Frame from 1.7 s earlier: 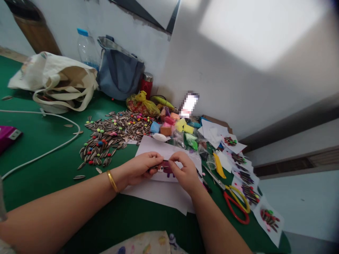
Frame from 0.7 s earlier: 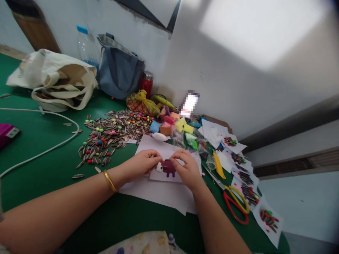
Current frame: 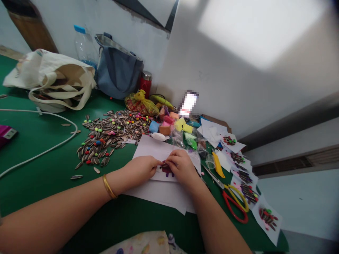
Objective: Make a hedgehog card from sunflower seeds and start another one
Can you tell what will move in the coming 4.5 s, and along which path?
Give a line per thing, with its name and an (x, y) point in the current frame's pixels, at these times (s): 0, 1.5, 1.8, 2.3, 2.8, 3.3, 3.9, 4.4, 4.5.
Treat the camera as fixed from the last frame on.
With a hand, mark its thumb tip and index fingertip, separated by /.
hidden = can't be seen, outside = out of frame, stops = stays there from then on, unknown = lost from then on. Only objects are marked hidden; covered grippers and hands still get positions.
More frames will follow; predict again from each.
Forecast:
left hand: (156, 167)/(164, 166) (156, 170)/(161, 169) (156, 169)/(162, 169) (155, 170)/(160, 170) (163, 161)/(165, 162) (158, 146)/(161, 166) (164, 158)/(161, 166) stops
right hand: (168, 161)/(165, 163) (167, 161)/(165, 162) (169, 161)/(166, 162) (166, 162)/(164, 163) (172, 158)/(169, 158) (164, 166)/(158, 160) (160, 171)/(157, 167) stops

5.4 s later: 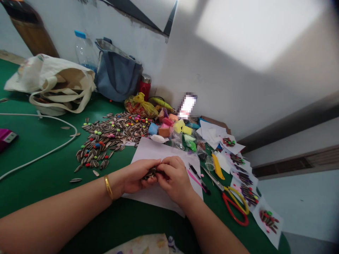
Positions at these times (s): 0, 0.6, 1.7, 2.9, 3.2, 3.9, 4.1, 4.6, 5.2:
striped sunflower seed: hidden (164, 165) (166, 171) (164, 171) (163, 171) (164, 172) (164, 172) hidden hidden
left hand: (164, 162)/(160, 171) (167, 166)/(162, 170) (150, 191)/(160, 182) (151, 184)/(162, 173) (151, 185)/(162, 173) (151, 184)/(161, 174) (152, 183)/(162, 174) (158, 155)/(162, 165) (161, 156)/(162, 169)
right hand: (159, 173)/(156, 173) (166, 168)/(165, 167) (168, 171)/(167, 172) (167, 171)/(168, 174) (167, 171)/(167, 174) (168, 171)/(168, 173) (168, 172)/(168, 173) (167, 170)/(163, 167) (160, 176)/(157, 173)

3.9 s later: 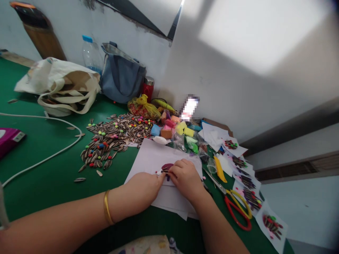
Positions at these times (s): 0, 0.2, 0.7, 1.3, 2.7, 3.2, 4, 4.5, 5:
handful of sunflower seeds: hidden hidden (155, 170) (156, 175) (153, 180) (150, 190) hidden hidden hidden
left hand: (153, 185)/(163, 175) (154, 184)/(164, 176) (160, 156)/(164, 166) (163, 157)/(165, 170) (163, 156)/(164, 171) (166, 159)/(168, 179) (171, 167)/(165, 175) (164, 163)/(166, 168) (158, 167)/(163, 164)
right hand: (170, 173)/(170, 175) (170, 173)/(170, 174) (169, 171)/(165, 168) (162, 177)/(159, 174) (160, 180)/(156, 176) (156, 187)/(156, 188) (171, 171)/(168, 170) (176, 164)/(175, 165) (170, 162)/(168, 163)

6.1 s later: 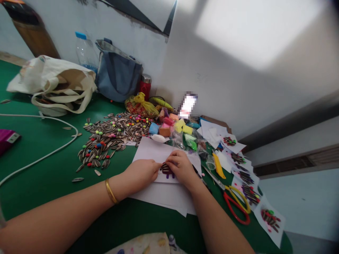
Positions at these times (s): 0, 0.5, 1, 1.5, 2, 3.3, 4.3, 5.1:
left hand: (156, 170)/(162, 168) (157, 170)/(162, 168) (157, 170)/(160, 170) (158, 167)/(163, 164) (155, 154)/(159, 152) (155, 152)/(164, 155) (167, 162)/(162, 167) (158, 164)/(161, 165)

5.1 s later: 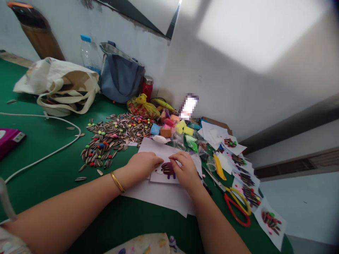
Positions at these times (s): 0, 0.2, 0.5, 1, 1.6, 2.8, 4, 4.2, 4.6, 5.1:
striped sunflower seed: (171, 159) (172, 159) (175, 159) (166, 163) (167, 160) (169, 162) (170, 162) (171, 161) (169, 162) (166, 164)
left hand: (159, 164)/(162, 165) (158, 163)/(158, 165) (157, 161)/(154, 163) (170, 160)/(162, 166) (167, 158)/(166, 162) (161, 166)/(162, 167) (156, 167)/(157, 168) (156, 168)/(157, 168) (158, 168)/(159, 168) (160, 168)/(163, 166)
right hand: (172, 160)/(168, 159) (174, 159)/(170, 158) (179, 160)/(173, 159) (166, 166)/(166, 166) (173, 160)/(170, 161) (172, 161)/(170, 163) (172, 162)/(171, 164) (175, 161)/(172, 163) (172, 160)/(169, 162) (170, 161)/(166, 163)

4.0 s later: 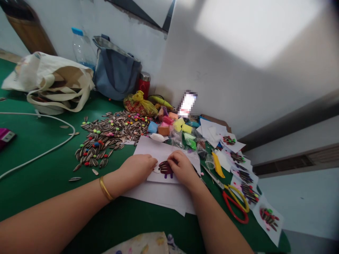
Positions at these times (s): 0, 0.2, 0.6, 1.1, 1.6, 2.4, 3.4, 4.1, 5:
left hand: (154, 166)/(155, 166) (153, 167)/(154, 167) (156, 166)/(156, 167) (157, 166)/(161, 165) (157, 168)/(161, 166) (157, 167)/(161, 164) (157, 169)/(160, 168) (156, 167)/(162, 165) (156, 165)/(159, 165)
right hand: (170, 160)/(169, 163) (172, 160)/(170, 161) (170, 159)/(167, 160) (168, 160)/(164, 162) (167, 160)/(163, 162) (168, 160)/(163, 160) (167, 160)/(163, 163) (167, 160)/(163, 160) (165, 158)/(161, 159)

